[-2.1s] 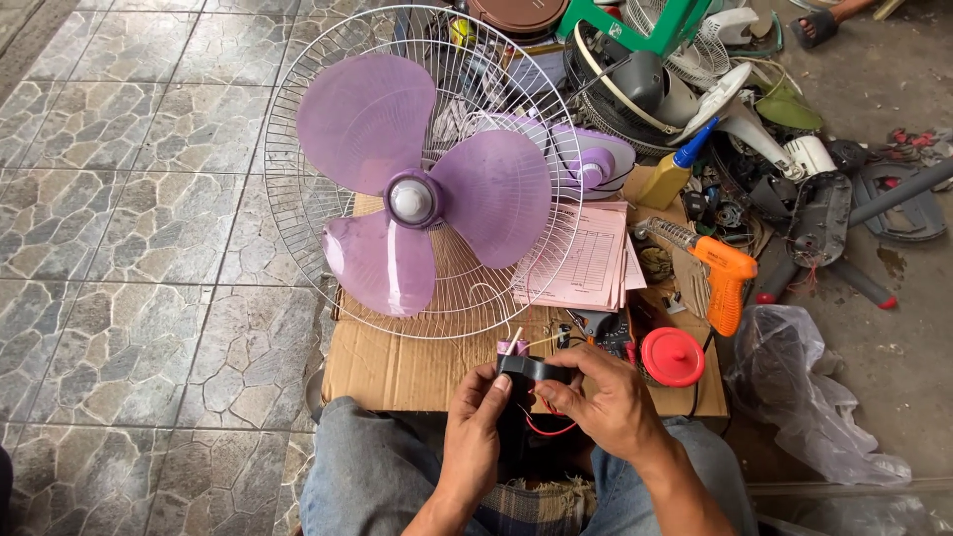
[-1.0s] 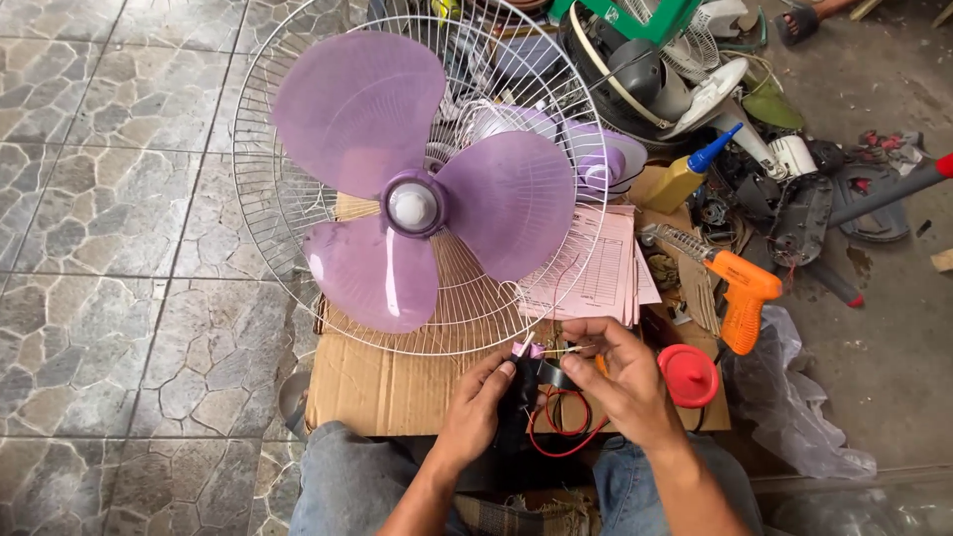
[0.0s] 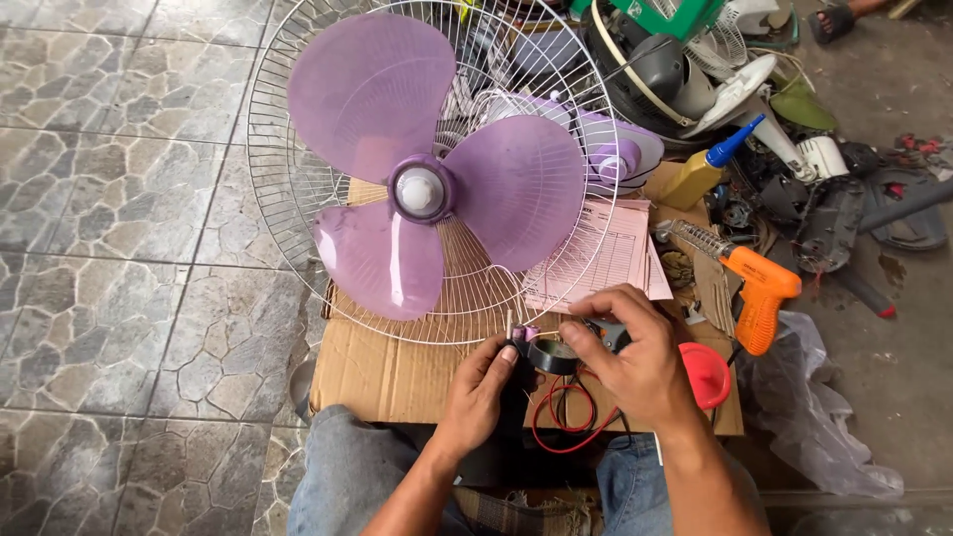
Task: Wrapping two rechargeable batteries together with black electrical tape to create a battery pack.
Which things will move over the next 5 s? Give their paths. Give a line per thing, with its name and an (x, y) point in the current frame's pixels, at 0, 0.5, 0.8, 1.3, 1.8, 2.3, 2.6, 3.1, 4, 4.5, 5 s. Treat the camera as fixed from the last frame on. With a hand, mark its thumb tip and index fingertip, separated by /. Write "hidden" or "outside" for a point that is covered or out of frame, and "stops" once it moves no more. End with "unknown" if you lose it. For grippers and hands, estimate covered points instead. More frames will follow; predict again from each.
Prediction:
battery pack wrapped in black tape, with wire leads: (517, 375) (516, 380) (514, 382) (519, 388) (530, 388) (526, 390) (519, 393) (525, 389) (530, 408) (539, 417) (540, 415)
roll of black electrical tape: (554, 356) (545, 339) (547, 344) (563, 362) (571, 363) (573, 368) (572, 369) (579, 358) hidden hidden (533, 343)
left hand: (512, 353)/(530, 339) (506, 341)/(522, 336) (502, 344)/(521, 342) (523, 356)/(535, 349) (537, 365)/(546, 362) (536, 370)/(542, 363) (531, 366)/(537, 360) (527, 360)/(540, 358) (527, 372)/(527, 370) (537, 383)/(530, 380) (538, 378)/(537, 376)
right hand: (569, 333)/(577, 317) (541, 355)/(550, 355) (543, 361)/(549, 354) (550, 366)/(552, 360) (580, 354)/(567, 348) (561, 373)/(556, 358) (556, 380)/(554, 379) (567, 369)/(566, 361) (567, 365)/(554, 349) (569, 367)/(553, 350) (569, 357)/(557, 342)

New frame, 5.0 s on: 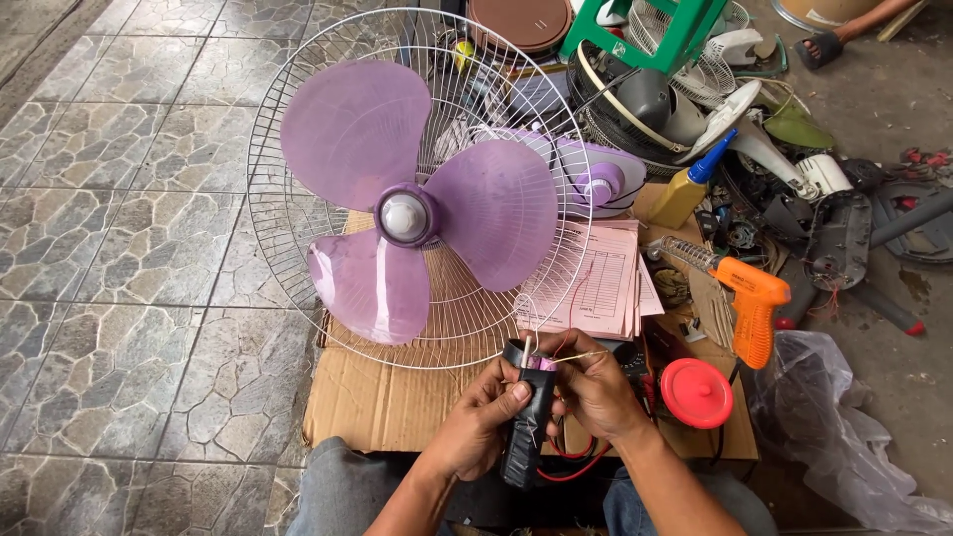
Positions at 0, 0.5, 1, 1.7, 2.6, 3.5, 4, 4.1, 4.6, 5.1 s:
battery pack wrapped in black tape, with wire leads: (529, 424) (533, 425) (519, 399) (520, 403) (513, 395) (512, 403) (518, 399) (520, 399) (525, 391) (528, 393)
roll of black electrical tape: (520, 353) (519, 354) (490, 341) (526, 366) (551, 362) (558, 367) (567, 366) (567, 367) (573, 373) (568, 378)
left hand: (525, 387)/(525, 385) (536, 392)/(542, 358) (518, 375)/(510, 342) (532, 387)/(523, 369) (506, 366)/(520, 366) (509, 369)/(525, 371) (537, 391)/(535, 376) (537, 390)/(536, 371) (543, 387)/(541, 387) (543, 391)/(546, 372)
right hand: (556, 365)/(543, 351) (558, 363)/(543, 351) (562, 368)/(558, 372) (534, 386)/(542, 359) (562, 391)/(556, 362) (553, 382)/(552, 368) (556, 372)/(553, 354) (558, 370)/(556, 362) (556, 369)/(554, 364) (536, 378)/(553, 355)

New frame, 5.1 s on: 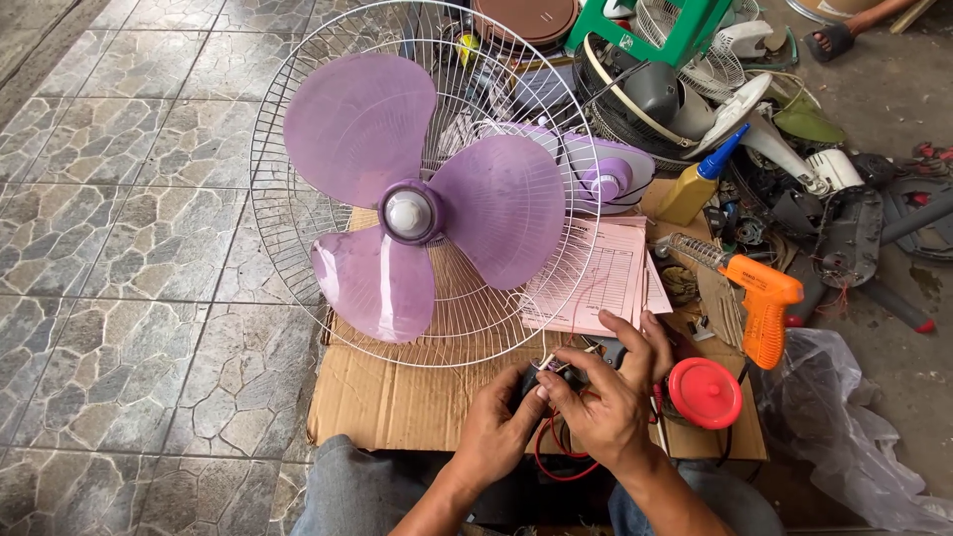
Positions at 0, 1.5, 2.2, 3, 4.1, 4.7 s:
roll of black electrical tape: (572, 378) (566, 370) (564, 365) (575, 360) (567, 365) (557, 363)
left hand: (547, 391)/(550, 372) (536, 396)/(531, 362) (533, 387)/(536, 358) (535, 396)/(536, 361) (535, 379)/(540, 390) (535, 382)/(541, 368)
right hand: (539, 378)/(556, 355) (542, 385)/(556, 377) (549, 386)/(549, 369) (561, 383)/(563, 362) (548, 376)/(553, 365) (546, 384)/(547, 366)

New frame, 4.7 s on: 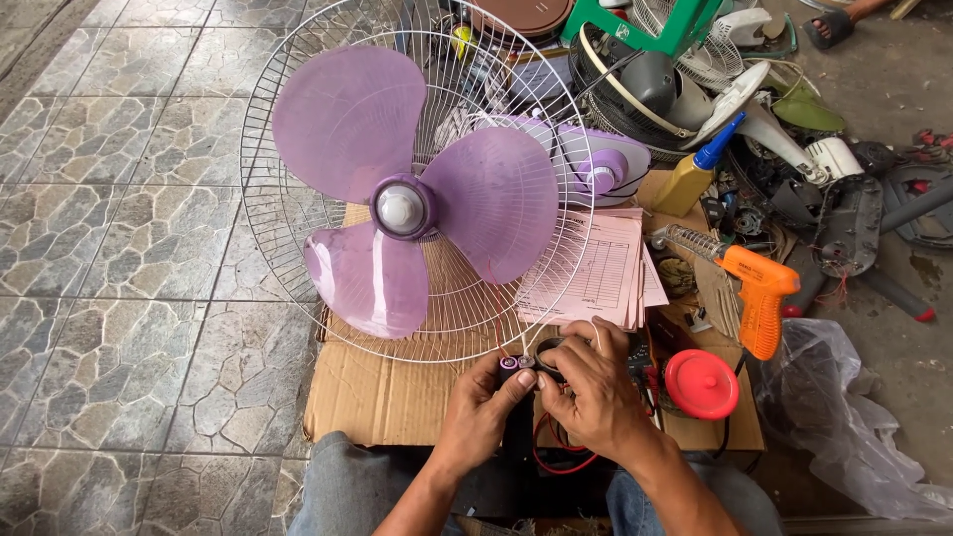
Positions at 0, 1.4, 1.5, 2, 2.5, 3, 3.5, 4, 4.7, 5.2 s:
battery pack wrapped in black tape, with wire leads: (520, 400) (499, 403) (498, 404) (525, 411) (524, 417) (500, 391) (504, 376) (512, 378) (512, 386) (505, 370)
roll of black electrical tape: (552, 359) (537, 368) (536, 370) hidden hidden hidden hidden hidden (538, 366) (538, 366)
left hand: (530, 378)/(536, 364) (507, 371)/(515, 367) (505, 370)/(513, 368) (527, 384)/(539, 371) (522, 379)/(537, 375) (476, 353)/(493, 340) (494, 357)/(501, 347) (504, 361)/(510, 351) (494, 366)/(498, 356) (501, 363)/(494, 346)
right hand: (542, 379)/(543, 362) (528, 391)/(529, 378) (521, 392)/(526, 388) (539, 377)/(540, 372) (546, 365)/(539, 368) (521, 426)/(522, 380) (523, 404)/(518, 392) (529, 403)/(523, 391) (537, 395)/(508, 398) (526, 396)/(515, 395)

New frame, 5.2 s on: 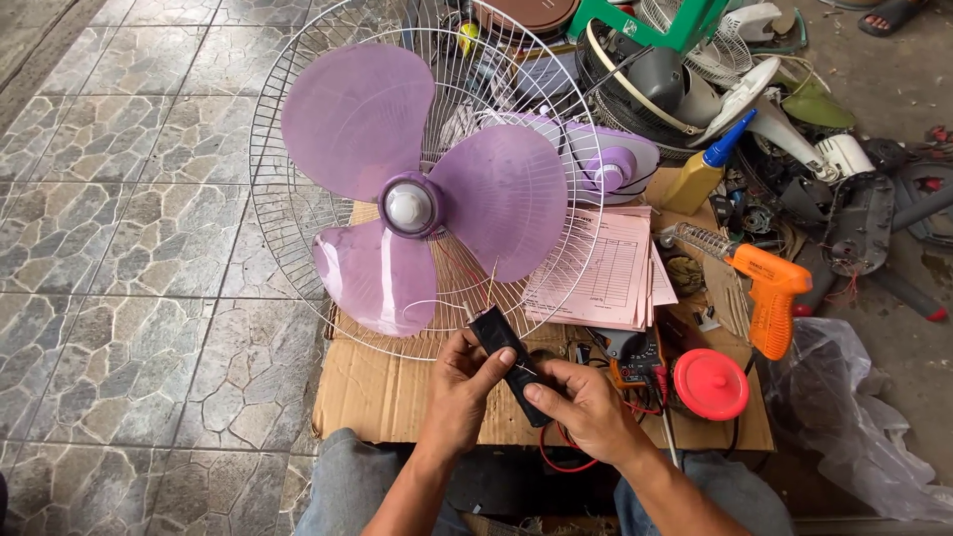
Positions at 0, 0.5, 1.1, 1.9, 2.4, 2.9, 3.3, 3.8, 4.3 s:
battery pack wrapped in black tape, with wire leads: (512, 366) (508, 370) (527, 391) (532, 397) (530, 388) (534, 390) (535, 386) (540, 395) (531, 384)
left hand: (508, 359)/(502, 342) (504, 356)/(507, 348) (522, 361)/(533, 365) (524, 364)/(537, 375) (525, 383)/(537, 354) (532, 386)/(540, 367) (526, 382)/(535, 355) (531, 391)/(545, 364) (514, 374)/(528, 354)
right hand: (532, 393)/(522, 391) (529, 396)/(523, 399) (535, 384)/(535, 380) (541, 379)/(541, 380) (547, 378)/(544, 359) (544, 383)/(541, 364) (556, 371)/(545, 351) (545, 375)/(543, 368) (554, 369)/(546, 361)

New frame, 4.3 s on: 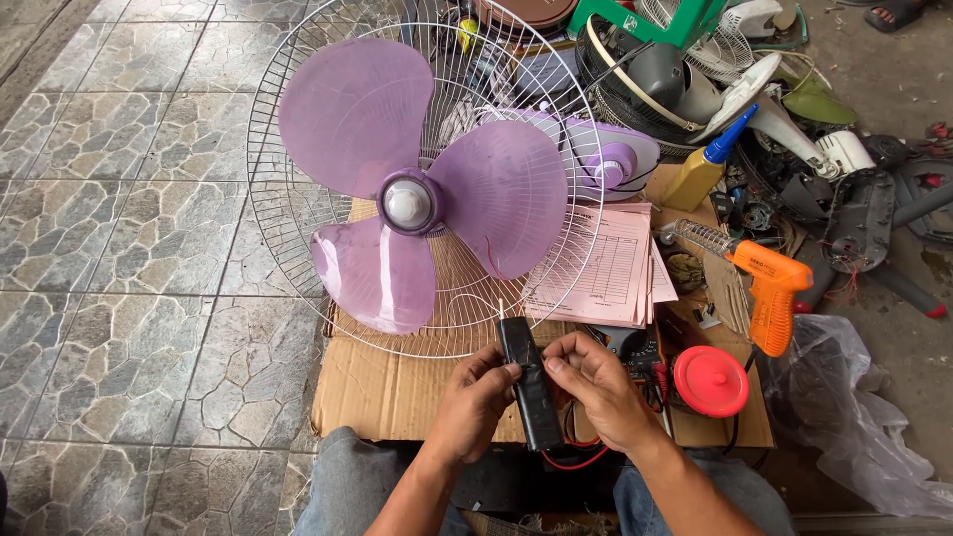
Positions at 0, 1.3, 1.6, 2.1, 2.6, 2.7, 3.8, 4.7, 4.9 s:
battery pack wrapped in black tape, with wire leads: (530, 383) (526, 368) (526, 367) (532, 383) (532, 389) (534, 389) (533, 391) (516, 357) (511, 351)
left hand: (512, 372)/(526, 353) (525, 374)/(522, 342) (510, 364)/(521, 336) (518, 374)/(518, 338) (518, 372)/(523, 348) (518, 373)/(522, 348) (519, 378)/(529, 350) (519, 379)/(492, 314) (512, 369)/(482, 311)
right hand: (553, 367)/(544, 359) (538, 379)/(538, 381) (538, 384)/(541, 367) (548, 375)/(543, 369) (552, 369)/(547, 364) (554, 367)/(549, 364) (570, 350)/(553, 346) (538, 402)/(526, 381) (536, 398)/(530, 376)

